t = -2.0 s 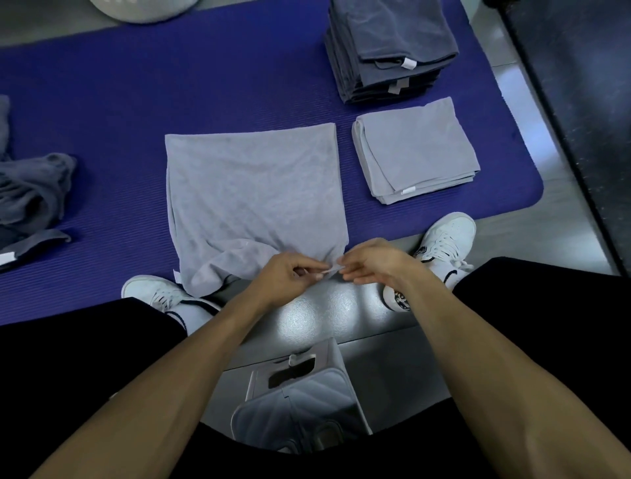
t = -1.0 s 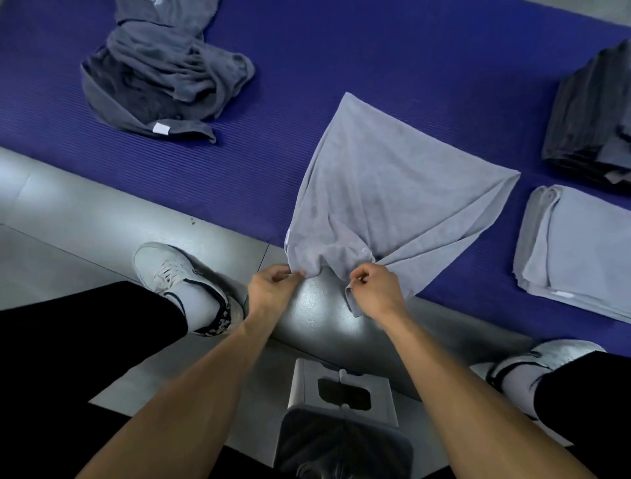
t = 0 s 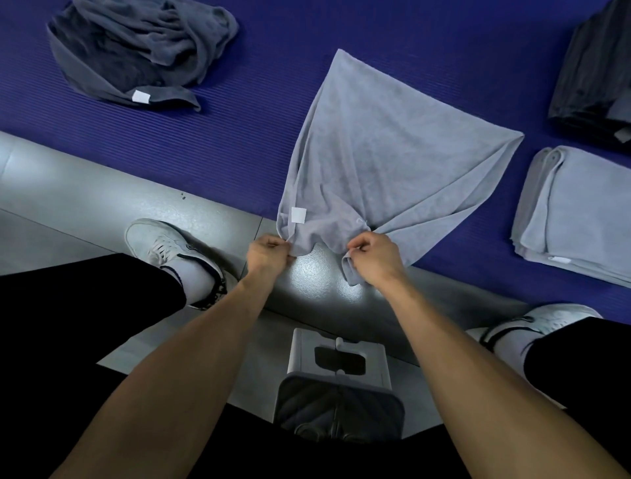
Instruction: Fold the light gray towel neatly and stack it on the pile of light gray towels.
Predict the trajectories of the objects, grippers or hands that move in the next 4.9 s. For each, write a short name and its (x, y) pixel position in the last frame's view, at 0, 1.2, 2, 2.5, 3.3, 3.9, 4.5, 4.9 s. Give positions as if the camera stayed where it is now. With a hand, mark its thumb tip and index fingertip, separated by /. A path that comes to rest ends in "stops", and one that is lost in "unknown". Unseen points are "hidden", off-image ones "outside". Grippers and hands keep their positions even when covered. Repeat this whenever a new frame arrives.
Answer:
light gray towel: (383, 163) (381, 171) (429, 190) (549, 212) outside (402, 214) (392, 210) (398, 201)
left hand: (289, 244)/(287, 244) (268, 247)/(259, 241) (342, 220)/(355, 205) outside/(398, 3) unknown
right hand: (355, 250)/(347, 248) (361, 250)/(352, 247) (486, 268)/(480, 253) outside unknown

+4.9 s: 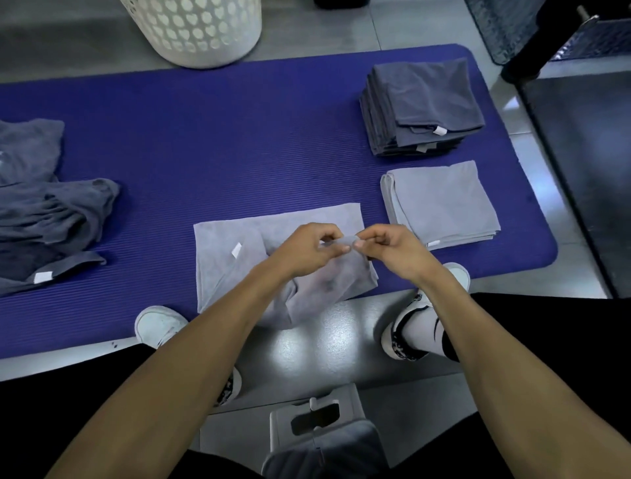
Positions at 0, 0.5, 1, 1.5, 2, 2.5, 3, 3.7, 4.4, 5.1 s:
light gray towel: (284, 262) (293, 263) (307, 254) (309, 251) (310, 252) (300, 236) (307, 132) (267, 167) (286, 161) (282, 121)
left hand: (348, 246)/(340, 251) (330, 231)/(330, 236) (349, 204)/(346, 210) (352, 201)/(347, 205) (354, 196)/(349, 200) (308, 169)/(310, 173) (201, 70)/(211, 73) (145, 64)/(148, 69) (185, 92)/(185, 100) (158, 5)/(170, 13)
right hand: (354, 245)/(352, 245) (362, 293)/(362, 286) (374, 277)/(375, 275) (372, 278)/(372, 280) (376, 277)/(374, 280) (392, 241)/(393, 237) (399, 40)/(385, 55) (338, 28)/(331, 45) (375, 39)/(366, 50) outside/(368, 9)

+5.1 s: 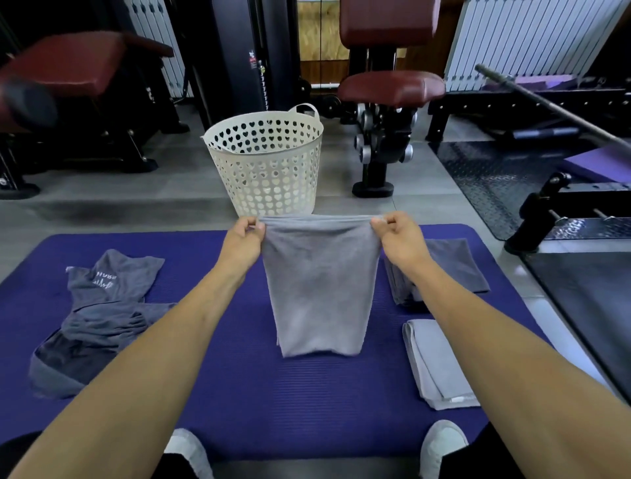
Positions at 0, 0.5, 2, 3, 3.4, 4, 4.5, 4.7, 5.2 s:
light gray towel: (320, 284) (323, 354) (321, 405) (319, 397) (349, 399) (455, 318) (480, 334) (478, 342) (464, 346)
left hand: (261, 222)/(266, 226) (268, 358)/(265, 368) (308, 399)/(302, 371) (293, 421)/(295, 415) (314, 389)/(302, 360) (407, 270)/(398, 273) (440, 291)/(429, 296) (440, 301)/(428, 301) (425, 320)/(414, 311)
right hand: (374, 217)/(377, 229) (374, 350)/(379, 362) (329, 402)/(337, 373) (360, 448)/(355, 423) (379, 370)/(384, 373) (497, 267)/(505, 265) (520, 312)/(523, 306) (515, 312)/(517, 310) (507, 338)/(513, 338)

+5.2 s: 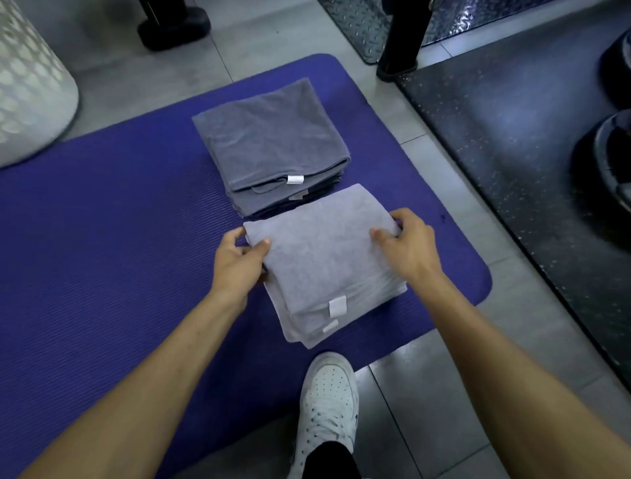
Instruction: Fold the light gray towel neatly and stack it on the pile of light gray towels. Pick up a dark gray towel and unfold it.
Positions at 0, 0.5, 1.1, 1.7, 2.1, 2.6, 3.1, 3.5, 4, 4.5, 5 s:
light gray towel: (325, 257) (325, 264) (303, 276) stops
left hand: (267, 240)/(251, 230) (276, 258)/(254, 233) (309, 269)/(291, 237) outside outside outside outside unknown
right hand: (377, 226)/(384, 222) (387, 261)/(393, 247) (333, 265)/(349, 239) outside outside outside outside outside unknown

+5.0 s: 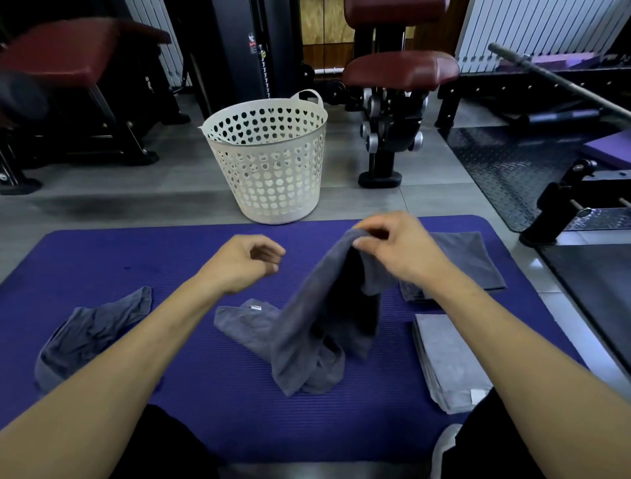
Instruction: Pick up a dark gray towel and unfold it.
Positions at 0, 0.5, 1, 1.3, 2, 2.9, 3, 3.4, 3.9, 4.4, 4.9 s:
dark gray towel with white lettering: (317, 318) (302, 321) (311, 329) (303, 318) (299, 307) (281, 301) (284, 307) (290, 310) (304, 299) (266, 165) (289, 72)
left hand: (275, 269)/(285, 258) (296, 234)/(302, 238) (316, 256)/(321, 242) (280, 228)/(287, 230) (280, 228)/(278, 224) (217, 219)/(216, 221) (229, 234)/(222, 239) (227, 238)/(223, 240) (229, 216)/(234, 218) outside unknown
right hand: (355, 241)/(347, 241) (325, 268)/(338, 264) (322, 242)/(315, 239) (327, 285)/(333, 288) (318, 239)/(313, 241) (322, 271)/(320, 278) (326, 252)/(323, 257) (347, 225)/(346, 236) (406, 191)/(400, 195) unknown

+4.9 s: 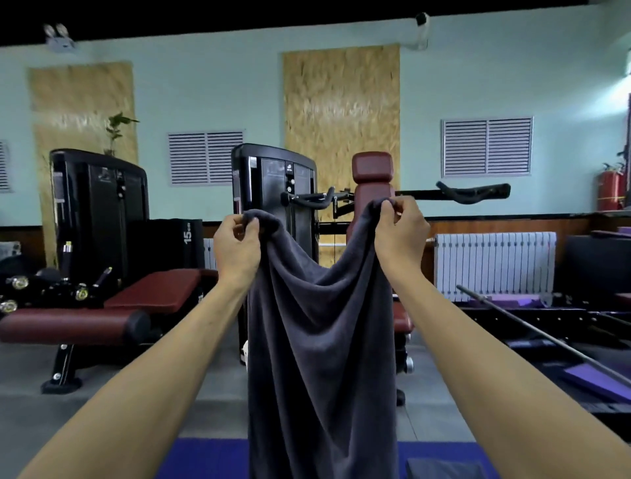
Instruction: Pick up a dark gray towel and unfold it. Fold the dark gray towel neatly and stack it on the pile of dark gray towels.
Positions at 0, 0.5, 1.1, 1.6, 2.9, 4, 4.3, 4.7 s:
dark gray towel with white lettering: (321, 365) (332, 328) (330, 319) (335, 439) outside outside outside outside
left hand: (253, 218)/(253, 221) (284, 239)/(286, 238) (271, 241)/(275, 240) (282, 313)/(285, 321) outside outside outside outside
right hand: (392, 201)/(386, 204) (384, 228)/(381, 229) (387, 233)/(383, 235) (399, 302)/(395, 308) outside outside outside outside

